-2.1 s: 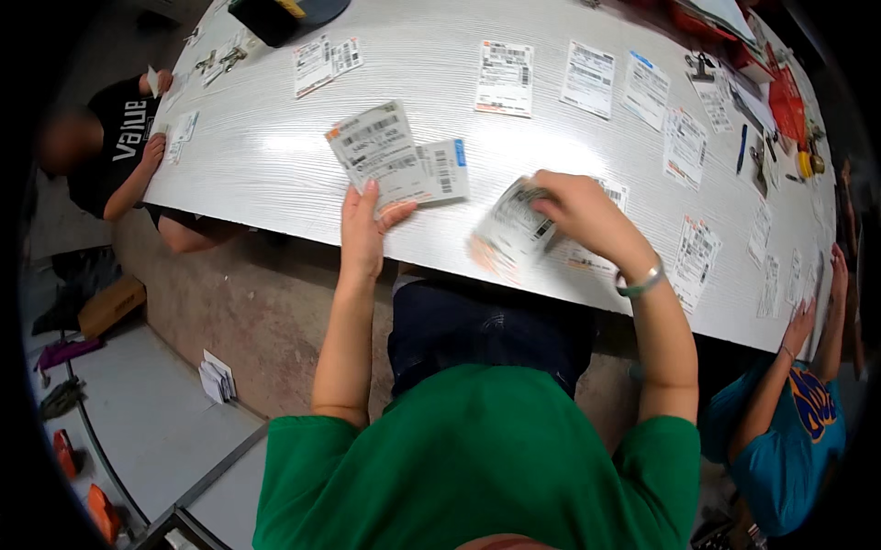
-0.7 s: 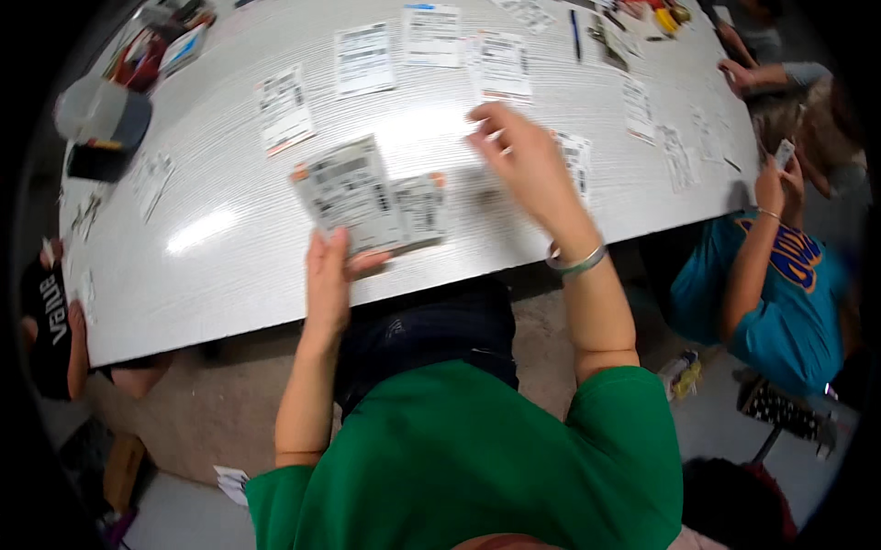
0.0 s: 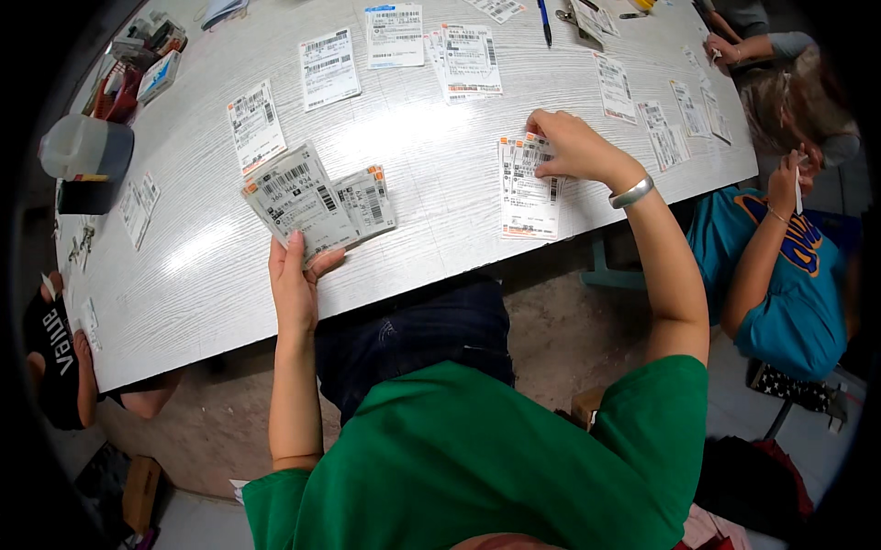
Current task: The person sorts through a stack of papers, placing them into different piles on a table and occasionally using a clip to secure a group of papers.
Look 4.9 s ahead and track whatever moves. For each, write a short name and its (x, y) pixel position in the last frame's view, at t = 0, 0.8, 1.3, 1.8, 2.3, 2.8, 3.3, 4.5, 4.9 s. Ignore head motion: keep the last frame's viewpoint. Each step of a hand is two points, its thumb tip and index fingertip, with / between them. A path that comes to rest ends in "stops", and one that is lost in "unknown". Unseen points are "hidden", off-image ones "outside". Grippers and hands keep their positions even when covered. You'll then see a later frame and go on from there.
bunch of crossed shipping labels: (314, 203) (282, 243) (280, 237) (235, 266) (170, 295) (158, 303) stops
stack of shipping labels: (256, 126) (256, 126) (256, 126) (256, 126) (256, 126) (262, 123) (249, 132) (326, 245) (324, 244)
shipping label 660-033: hidden hidden hidden hidden hidden hidden hidden (351, 238) (365, 225)
left hand: (293, 230)/(303, 212) (285, 266)/(281, 240) (291, 251)/(275, 222) (234, 279)/(231, 265) (165, 318)/(154, 326) (238, 116)/(241, 121) (245, 163)/(254, 151) (348, 283)/(358, 264) (328, 284)/(346, 268)
right hand: (540, 172)/(534, 137) (327, 217)/(311, 179) (329, 215)/(306, 196) (282, 257)/(268, 241) (374, 232)/(364, 206) (294, 187)/(284, 158) (297, 186)/(301, 163) (376, 271)/(390, 255) (374, 256)/(395, 262)

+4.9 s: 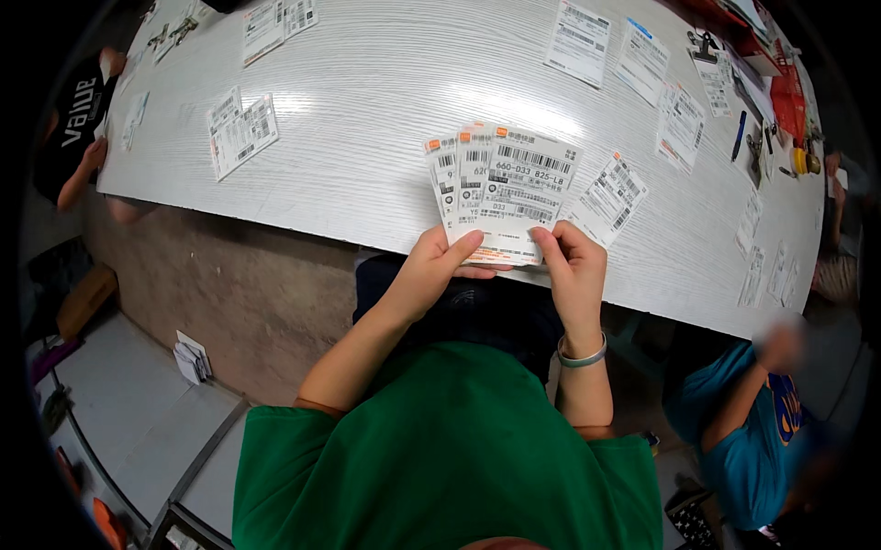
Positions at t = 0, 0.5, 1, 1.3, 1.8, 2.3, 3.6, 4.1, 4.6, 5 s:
stack of shipping labels: (498, 192) (452, 169) (490, 164) (518, 191) (542, 194) (535, 182) (409, 152) (434, 169) (457, 184) (344, 185)
shipping label 660-033: (524, 195) (548, 184) (548, 184) (548, 184) hidden hidden hidden hidden hidden hidden
shipping label 620-Y50: hidden (460, 171) (489, 164) (519, 199) (626, 214) hidden hidden hidden hidden hidden
shipping label 620-Y50: hidden hidden hidden hidden (547, 196) (607, 211) (618, 209) stops
shipping label 320-022: hidden hidden hidden hidden hidden (532, 182) (535, 194) (555, 179) hidden hidden
shipping label 746-V03: hidden hidden hidden hidden hidden hidden (417, 155) (493, 189) (545, 185) (545, 185)
shipping label 620-L12: hidden hidden hidden hidden hidden hidden hidden (429, 170) (493, 200) (450, 174)
left hand: (479, 231)/(493, 224) (452, 211)/(463, 201) (479, 207)/(490, 196) (502, 234)/(504, 217) (528, 240)/(533, 224) (529, 235)/(530, 216) (418, 205)/(425, 190) (456, 229)/(460, 206) (475, 236)/(480, 211) (372, 228)/(378, 205)
right hand: (532, 233)/(544, 249) (569, 236)/(588, 209) (520, 259)/(537, 222) (572, 258)/(571, 243) (625, 242)/(628, 261) (602, 248)/(606, 262) (553, 222)/(571, 235) (503, 223)/(522, 235) (511, 234)/(532, 234) (482, 196)/(506, 211)

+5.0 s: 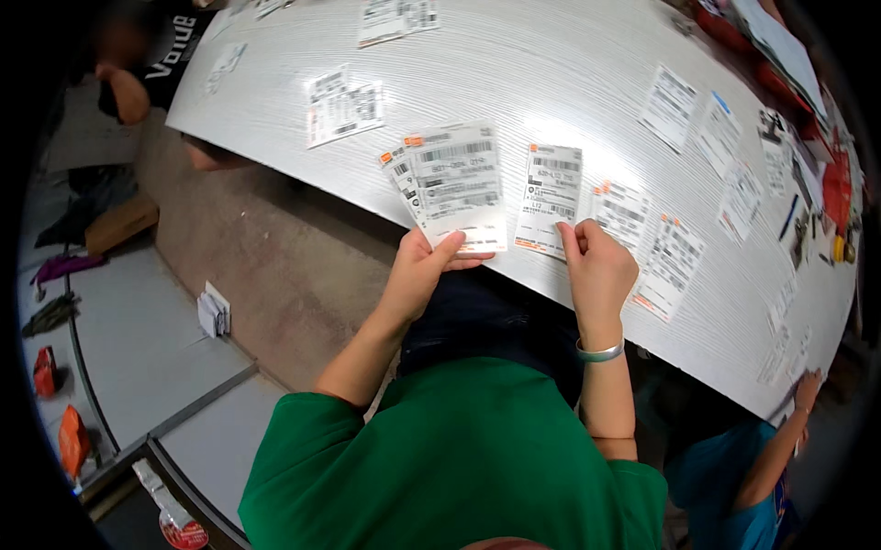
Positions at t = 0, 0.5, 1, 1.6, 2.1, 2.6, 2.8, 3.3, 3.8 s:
stack of shipping labels: (452, 186) (441, 185) (498, 199) (582, 238) (528, 184) (421, 142) (372, 130) (448, 158) (560, 210)
white shipping label: (461, 186) (556, 195) (737, 307) (708, 300) stops
shipping label 426-G701: hidden hidden (520, 200) (622, 255) (709, 270) (659, 240) (626, 235) (760, 293) (673, 271)
left hand: (459, 233)/(467, 214) (455, 229)/(468, 214) (499, 245)/(509, 235) (577, 283)/(581, 264) (527, 230)/(535, 222) (439, 188)/(441, 167) (392, 173)/(400, 156) (454, 201)/(464, 190) (553, 257)/(558, 249)
right hand: (563, 228)/(580, 247) (564, 230)/(569, 248) (726, 326)/(718, 332) (613, 292)/(618, 288) (700, 303)/(696, 305) (659, 277)/(658, 283) (633, 273)/(632, 281) (751, 321)/(747, 320) (672, 303)/(679, 312)

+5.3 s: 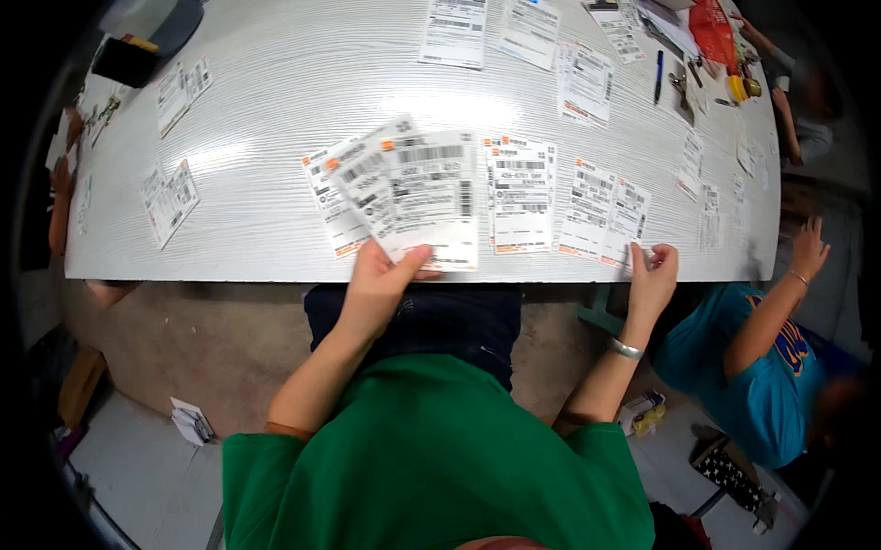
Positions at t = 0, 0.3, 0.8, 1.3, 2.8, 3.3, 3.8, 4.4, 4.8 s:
stack of shipping labels: (417, 195) (420, 189) (462, 203) (467, 203) (275, 195) (368, 195) (398, 207) (289, 248) (219, 251)
shipping label 620-L12: (335, 203) (335, 203) (335, 203) (335, 203) (335, 203) (335, 203) (335, 203) (335, 203) (337, 239)
white shipping label: (434, 199) (483, 215) (665, 251) (660, 245) stops
shipping label 930A-G48: hidden (415, 190) (472, 206) (510, 229) (386, 89) stops
shipping label 770-L09: hidden hidden hidden (473, 196) (489, 119) (426, 194) (402, 187) stops
left hand: (425, 246)/(427, 223) (457, 259)/(457, 231) (473, 254)/(477, 234) (493, 270)/(491, 239) (309, 230)/(318, 213) (382, 245)/(388, 228) (408, 258)/(415, 242) (288, 268)/(291, 246) (218, 265)/(220, 248)
right hand: (638, 244)/(651, 250) (507, 254)/(514, 245) (665, 271)/(656, 266) (601, 257)/(614, 247) (528, 151)/(520, 153) (471, 211)/(490, 217) (461, 224)/(456, 221) (353, 224)/(360, 218) (345, 194)/(345, 175)

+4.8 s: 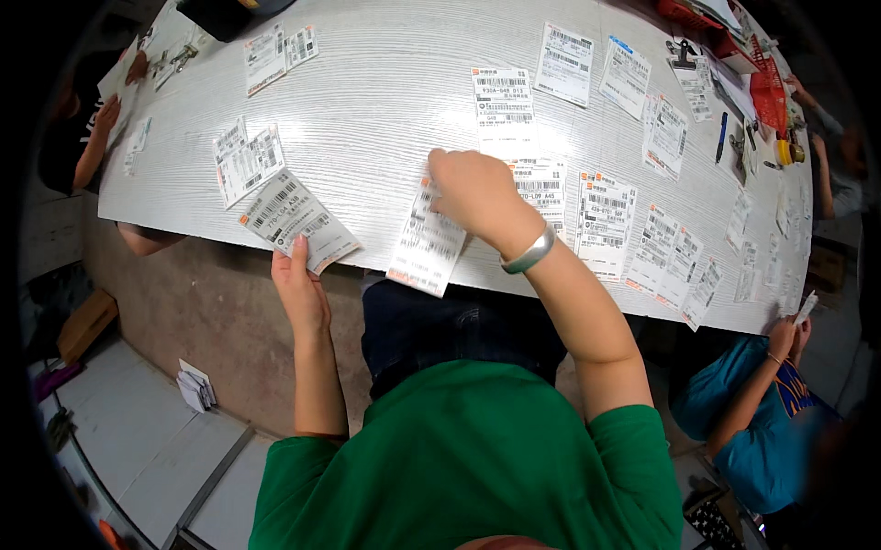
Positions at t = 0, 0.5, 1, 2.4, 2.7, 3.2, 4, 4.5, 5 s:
stack of shipping labels: (299, 223) (300, 192) (312, 173) (410, 167) (397, 156) (432, 157) (435, 160) (377, 157) (394, 157)
shipping label 620-L12: (431, 236) (405, 214) (375, 194) (471, 207) (458, 188) (482, 195) (477, 197) (445, 197) (473, 225)
shipping label 930A-G48: (502, 107) (502, 107) (506, 107) (426, 188) (415, 176) (448, 178) (444, 172) (504, 197) (524, 199)
left hand: (296, 237)/(299, 220) (300, 217)/(308, 194) (324, 204)/(314, 179) (402, 194)/(408, 170) (390, 181)/(396, 157) (421, 182)/(425, 158) (421, 184)/(432, 165) (396, 202)/(390, 171) (418, 218)/(391, 165)
right hand: (443, 195)/(447, 177) (449, 188)/(462, 184) (516, 79)/(516, 62) (636, 196)/(645, 175) (666, 235)/(677, 216) (652, 247)/(664, 221) (568, 225)/(572, 213) (521, 213)/(515, 200) (546, 211)/(542, 192)

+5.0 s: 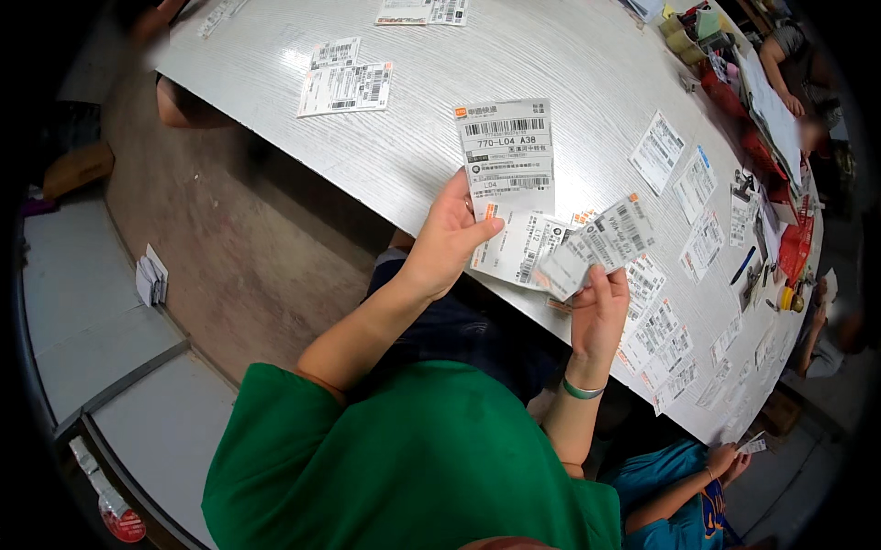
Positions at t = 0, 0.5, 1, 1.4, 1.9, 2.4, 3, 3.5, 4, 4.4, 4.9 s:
stack of shipping labels: (507, 158) (435, 140) (396, 131) (398, 128) (429, 138) (439, 140) (499, 171) (430, 234) (443, 264) (482, 258) (508, 234)
shipping label 620-L12: (526, 247) (503, 173) stops
shipping label 426-G701: (641, 289) (641, 289) (641, 289) (641, 289) (641, 289) (633, 294) (664, 307) (473, 286) (481, 316) (504, 314) (527, 300)
shipping label 930A-G48: (596, 247) (560, 166) (574, 150) (611, 164) (596, 153) (588, 158) stops
left hand: (504, 221)/(497, 163) (431, 175)/(413, 132) (391, 166)/(368, 129) (389, 155)/(389, 130) (416, 164)/(423, 142) (422, 165)/(430, 143) (478, 193)/(490, 173) (425, 270)/(428, 241) (428, 288)/(437, 271) (464, 283)/(473, 263) (491, 268)/(499, 247)
right hand: (600, 265)/(602, 247) (571, 188)/(577, 199) (586, 169)/(587, 175) (617, 188)/(611, 199) (602, 171)/(611, 185) (637, 276)/(654, 256) (674, 300)/(677, 282) (496, 302)/(516, 284) (503, 319)/(506, 300) (560, 329)/(564, 312) (651, 327)/(671, 310)

